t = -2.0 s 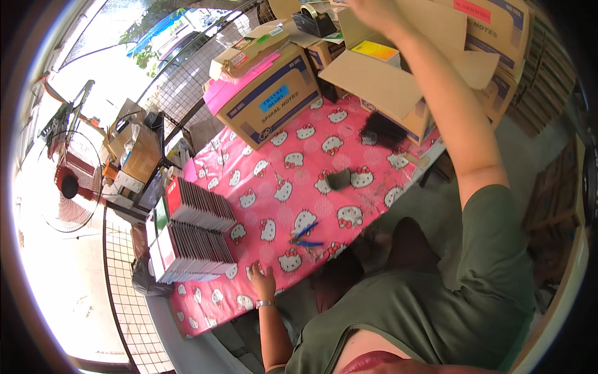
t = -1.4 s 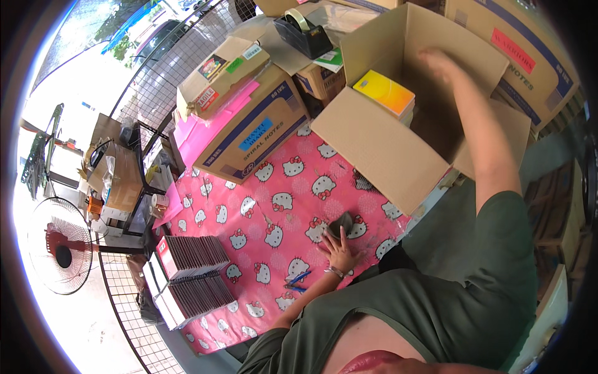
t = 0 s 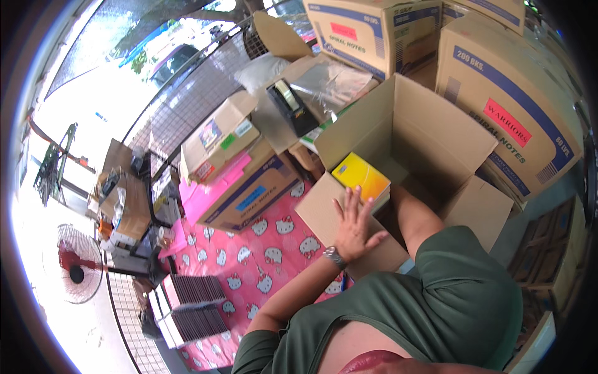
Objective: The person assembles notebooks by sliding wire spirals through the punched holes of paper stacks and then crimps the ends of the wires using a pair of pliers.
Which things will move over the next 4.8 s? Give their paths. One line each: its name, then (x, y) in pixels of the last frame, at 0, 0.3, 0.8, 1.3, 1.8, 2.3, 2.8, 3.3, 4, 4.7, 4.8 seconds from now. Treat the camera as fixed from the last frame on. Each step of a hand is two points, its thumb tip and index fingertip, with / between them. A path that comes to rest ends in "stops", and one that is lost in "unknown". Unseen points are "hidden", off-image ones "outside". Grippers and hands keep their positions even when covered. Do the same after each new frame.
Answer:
stack of yellow unbound notebooks: (362, 180) (362, 180) (362, 178) (365, 178) (364, 180) (363, 184) (374, 154) (393, 129) (291, 291) (281, 317) (282, 321)
left hand: (384, 232)/(371, 199) (396, 236)/(384, 200) (398, 240)/(383, 201) (400, 241)/(384, 201) (397, 238)/(377, 199) (383, 221)/(371, 195) (386, 188)/(377, 157) (383, 160)/(367, 115) (261, 327)/(280, 308) (256, 326)/(258, 324) (254, 331)/(258, 329)
right hand: (370, 193)/(375, 192) (367, 195)/(373, 194) (370, 198)/(376, 198) (372, 197)/(378, 198) (372, 190)/(378, 193) (370, 194)/(377, 198) (381, 175)/(380, 184) (388, 131)/(357, 144) (314, 257)/(294, 261) (318, 303)/(306, 305) (318, 306)/(307, 307)

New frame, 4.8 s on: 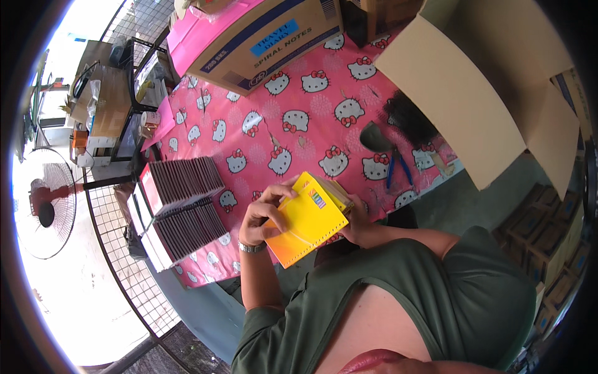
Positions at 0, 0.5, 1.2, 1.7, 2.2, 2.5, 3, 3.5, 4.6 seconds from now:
stack of yellow unbound notebooks: (310, 218) (297, 211) (310, 243) (312, 241) (317, 256) (316, 269) stops
yellow notebook: hidden hidden hidden hidden hidden hidden hidden (304, 232) (294, 241)
left hand: (275, 237)/(281, 233) (259, 229)/(264, 225) (273, 260)/(276, 255) (277, 267)/(286, 262) (298, 256)/(290, 246) (324, 265)/(309, 256) (333, 265)/(334, 258) (328, 245)/(317, 233) (307, 238)/(294, 231)
right hand: (346, 196)/(331, 198) (339, 193)/(325, 200) (353, 251)/(354, 248) (365, 248)/(367, 247) (369, 222)/(373, 215) (367, 220)/(367, 211) (393, 164)/(394, 157) (402, 117)/(407, 108) (334, 228)/(315, 230)

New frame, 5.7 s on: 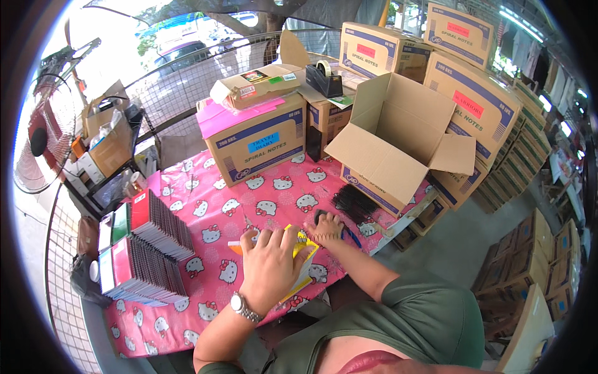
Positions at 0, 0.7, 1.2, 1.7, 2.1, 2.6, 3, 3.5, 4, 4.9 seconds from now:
blue-handled pliers: (350, 235) (350, 235) (350, 235) (350, 235) (350, 235) (350, 235) (350, 224) (278, 271) (334, 233) (323, 267)
dark green rubber pad: (320, 217) (300, 214) (315, 211) (305, 221) (289, 220) (302, 229) (312, 236) stops
yellow notebook: (280, 248) (271, 237) (273, 241) (284, 244) (280, 255) (279, 249) (284, 259) (278, 245) (211, 286) (219, 312)
black wire spiral: (322, 237) (304, 224) (312, 230) (292, 237) (275, 244) (271, 237) (280, 251) (271, 237) (200, 291) (211, 316)
left hand: (299, 245)/(294, 238) (290, 247)/(273, 242) (295, 247)/(277, 237) (299, 248)/(282, 239) (268, 249)/(259, 234) (260, 237)/(257, 233) (263, 239)/(259, 235) (258, 247)/(258, 240) (206, 293)/(202, 290) (293, 267)/(294, 251)
right hand: (309, 226)/(323, 218) (338, 218)/(318, 212) (337, 228)/(323, 217) (343, 219)/(330, 212) (308, 221)/(297, 215) (316, 227)/(318, 220) (341, 224)/(348, 215) (286, 272)/(280, 247) (332, 222)/(326, 218) (353, 202)/(356, 197)

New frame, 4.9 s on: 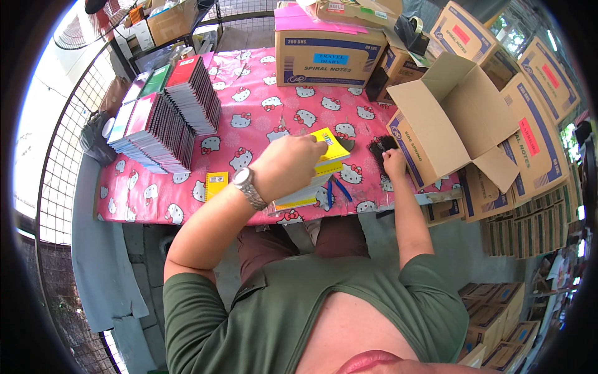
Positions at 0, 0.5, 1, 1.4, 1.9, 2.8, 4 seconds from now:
dark green rubber pad: (346, 144) (346, 144) (346, 144) (346, 144) (346, 144) (366, 125) hidden
yellow notebook: (320, 147) (306, 136) (308, 138) (309, 138) (296, 136) (320, 148) (321, 144)
black wire spiral: (383, 150) (365, 129) (364, 131) (360, 139) (350, 140) (354, 144) (334, 127)
left hand: (310, 171)/(317, 157) (301, 130)/(305, 118) (313, 135)/(312, 125) (315, 133)/(312, 123) (328, 143)/(327, 129) (320, 146)/(317, 127) (301, 125)/(298, 110)
right hand: (384, 154)/(387, 151) (358, 132)/(355, 116) (358, 137)/(349, 123) (355, 140)/(343, 129) (345, 141)/(344, 121) (385, 125)/(350, 122) (337, 122)/(342, 121)

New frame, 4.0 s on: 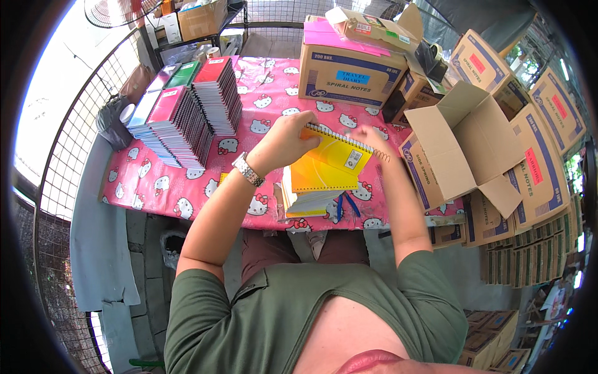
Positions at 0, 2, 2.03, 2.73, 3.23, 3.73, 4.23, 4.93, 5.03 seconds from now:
dark green rubber pad: hidden (354, 166) (354, 166) (354, 166) (354, 166) (354, 166) (354, 166) (349, 165) (342, 138)
yellow notebook: (334, 157) (233, 185) stops
yellow notebook: hidden (327, 165) (327, 166) (318, 152) (316, 152) (318, 150) (319, 152) (319, 154) (310, 157)
black wire spiral: (349, 141) (219, 189) stops
black wire spiral: hidden hidden hidden (368, 154) (366, 156) (370, 154) (369, 159) (367, 177) (361, 175)
left hand: (317, 138)/(314, 123) (326, 178)/(322, 161) (327, 183)/(325, 166) (331, 156)/(329, 147) (331, 158)/(329, 148) (332, 157)/(334, 147) (335, 158)/(335, 147) (331, 161)/(326, 145) (321, 164)/(315, 147)
right hand: (347, 137)/(351, 137) (377, 181)/(383, 175) (378, 180)/(383, 174) (358, 156)/(354, 144) (353, 157)/(349, 147) (357, 156)/(353, 144) (357, 161)/(351, 146) (340, 167)/(347, 159) (349, 154)/(344, 140)

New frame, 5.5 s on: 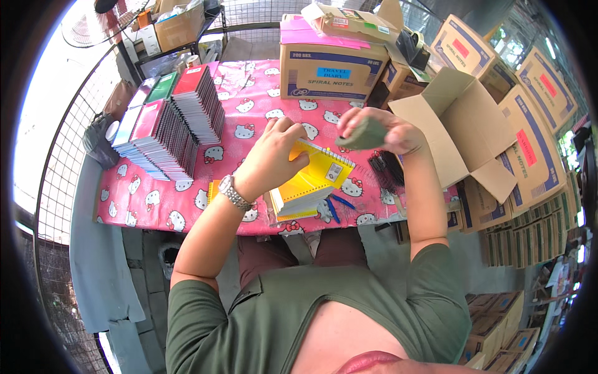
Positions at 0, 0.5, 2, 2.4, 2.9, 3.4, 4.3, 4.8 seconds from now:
blue-handled pliers: (335, 205) (335, 205) (301, 189) (338, 191) (337, 201) stops
dark green rubber pad: (364, 136) (335, 136) (346, 165) stops
yellow notebook: (320, 165) (316, 161) (308, 137) (220, 195) stops
yellow notebook: hidden hidden hidden (312, 169) (315, 166) (307, 158) stops
black wire spiral: (341, 159) (323, 146) (314, 128) (234, 197) stops
left hand: (305, 154)/(305, 137) (301, 150)/(300, 136) (285, 150)/(287, 141) (208, 196)/(205, 192) (321, 190)/(319, 175) (318, 159)/(318, 151) (330, 159)/(325, 152) (331, 165)/(335, 148)
right hand: (363, 151)/(339, 132) (355, 144)/(329, 129) (322, 187)/(309, 172) (336, 192)/(343, 180) (379, 172)/(384, 170) (361, 152)/(359, 139) (352, 157)/(352, 149) (353, 157)/(350, 147)

